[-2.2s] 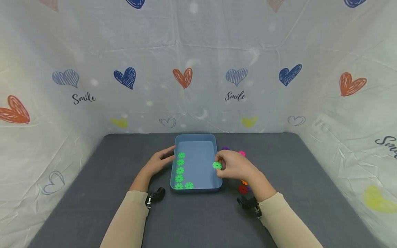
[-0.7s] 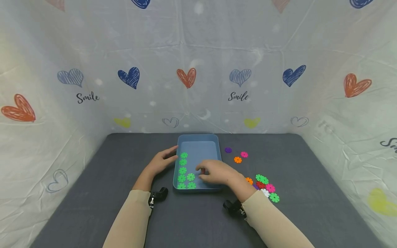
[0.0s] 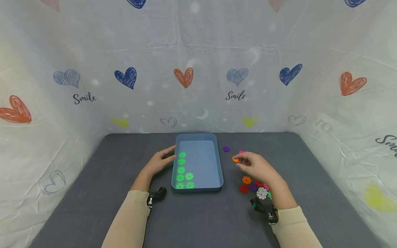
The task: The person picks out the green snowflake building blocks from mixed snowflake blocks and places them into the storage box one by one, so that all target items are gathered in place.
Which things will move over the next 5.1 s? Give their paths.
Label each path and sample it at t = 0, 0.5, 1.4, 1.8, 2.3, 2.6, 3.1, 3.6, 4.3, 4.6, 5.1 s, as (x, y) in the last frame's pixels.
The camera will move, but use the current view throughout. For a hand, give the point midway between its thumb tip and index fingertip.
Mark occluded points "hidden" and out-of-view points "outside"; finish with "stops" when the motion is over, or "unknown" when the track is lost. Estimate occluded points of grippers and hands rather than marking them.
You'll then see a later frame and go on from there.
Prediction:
green snowflake block: (258, 176) (258, 176) (254, 168) (242, 160) (221, 155) (207, 156) (192, 165) (189, 168) stops
right hand: (234, 163) (256, 175) (252, 171) (241, 162) (220, 158) (206, 159) (190, 166) (187, 168) (202, 165) (218, 170) (256, 173)

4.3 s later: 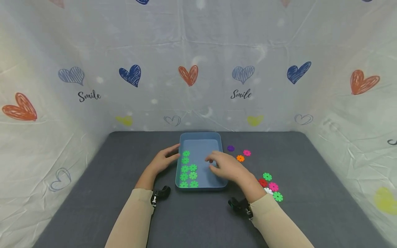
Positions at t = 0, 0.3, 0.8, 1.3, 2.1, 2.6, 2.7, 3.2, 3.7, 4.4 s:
green snowflake block: (267, 176) (267, 176) (267, 176) (267, 176) (266, 171) (241, 157) (235, 155) (206, 154) (194, 159) (193, 160)
right hand: (206, 165) (223, 170) (261, 173) (267, 178) (266, 174) (241, 160) (235, 158) (205, 155) (193, 159) (191, 160)

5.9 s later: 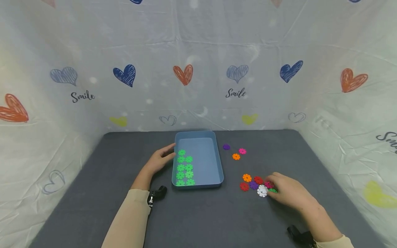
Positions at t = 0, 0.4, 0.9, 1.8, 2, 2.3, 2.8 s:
green snowflake block: (273, 192) (272, 192) (272, 187) (222, 154) (210, 152) (199, 150) (191, 151)
right hand: (264, 190) (271, 196) (271, 191) (223, 157) (210, 154) (198, 150) (191, 152)

